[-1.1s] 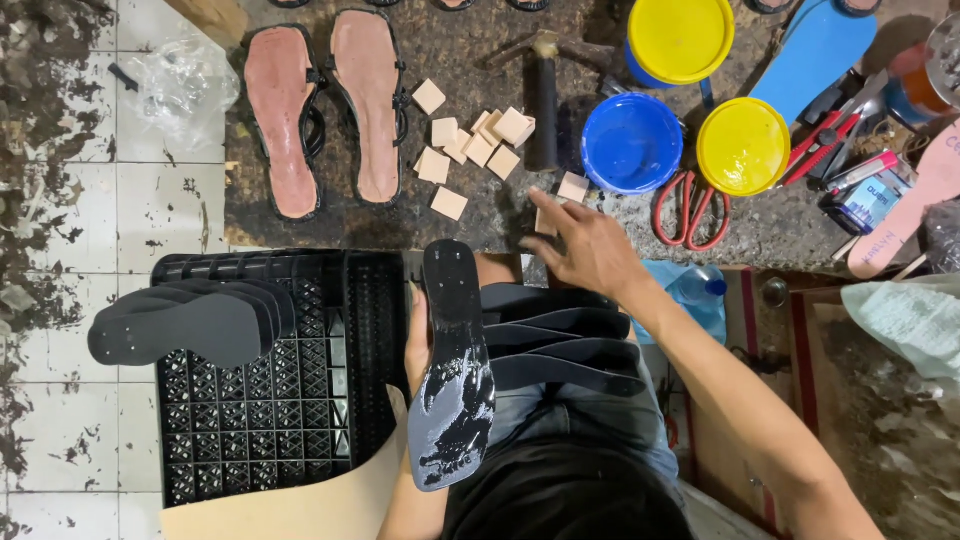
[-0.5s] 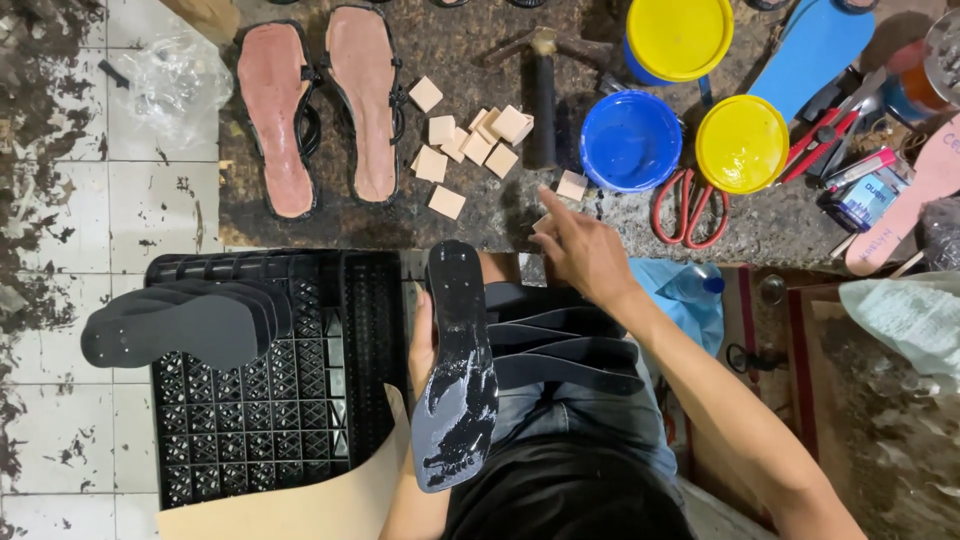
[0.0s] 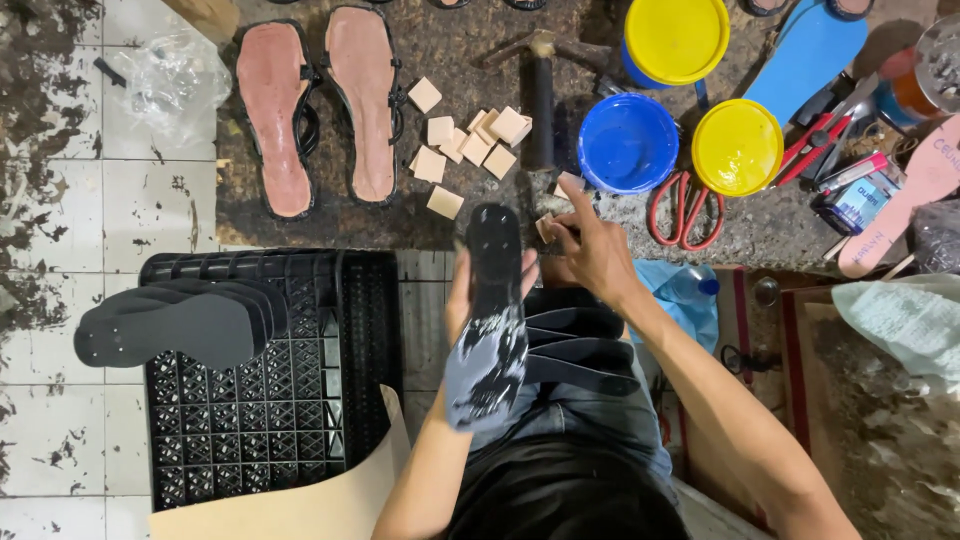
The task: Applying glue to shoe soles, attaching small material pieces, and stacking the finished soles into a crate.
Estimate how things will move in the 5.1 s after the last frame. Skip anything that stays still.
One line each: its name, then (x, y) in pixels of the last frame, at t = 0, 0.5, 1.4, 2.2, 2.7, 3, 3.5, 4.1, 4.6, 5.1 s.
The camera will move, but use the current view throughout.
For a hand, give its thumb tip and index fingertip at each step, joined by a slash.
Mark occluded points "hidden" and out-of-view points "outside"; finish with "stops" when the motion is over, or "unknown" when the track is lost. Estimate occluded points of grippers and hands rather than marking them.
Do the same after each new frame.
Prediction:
black glue-coated shoe sole: (492, 318) (517, 287) (525, 348) (559, 399) (550, 393) (537, 377) (535, 385) (539, 421) (543, 403) (524, 353)
small beige square piece: (547, 228) (554, 224) (585, 287) (584, 318) (591, 309) (562, 287) (568, 294) (595, 329) (584, 305) (539, 252)
left hand: (468, 248)/(491, 244) (498, 228)/(504, 226) (518, 288)/(521, 258) (545, 310)/(576, 331) (535, 314)/(561, 310) (543, 317)/(556, 272) (519, 304)/(545, 266) (526, 335)/(545, 300) (523, 316)/(561, 278) (500, 319)/(545, 284)
right hand: (556, 231)/(559, 181) (569, 229)/(574, 186) (601, 300)/(620, 222) (581, 311)/(614, 220) (587, 303)/(618, 229) (616, 219)/(634, 159) (664, 211)/(640, 212) (611, 413)/(593, 326) (623, 434)/(607, 345) (601, 203)/(632, 134)

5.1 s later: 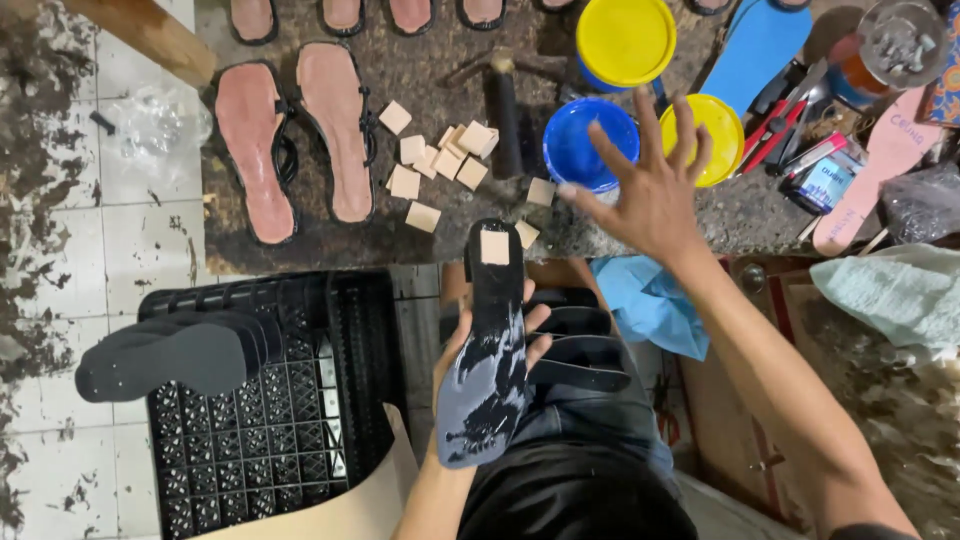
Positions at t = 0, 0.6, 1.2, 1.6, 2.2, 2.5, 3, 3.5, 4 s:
black glue-coated shoe sole: (489, 345) (502, 302) (525, 305) (522, 294) (522, 291) (505, 283) (509, 274) (496, 273) (504, 309)
small beige square piece: (495, 247) (499, 195) (526, 189) (519, 179) (520, 177) (487, 172) (512, 157) (500, 160) (547, 202)
left hand: (463, 314)/(506, 278) (475, 280)/(508, 237) (493, 293)/(533, 240) (488, 285)/(508, 226) (490, 270)/(541, 228) (470, 255)/(520, 210) (473, 251)/(539, 214) (466, 258)/(538, 224) (474, 273)/(521, 247)
right hand: (559, 198)/(582, 132) (591, 371)/(541, 292) (530, 493)/(501, 343) (527, 519)/(488, 394) (530, 507)/(490, 357) outside/(488, 427) (532, 467)/(518, 330) (519, 473)/(488, 353) (596, 351)/(600, 298)

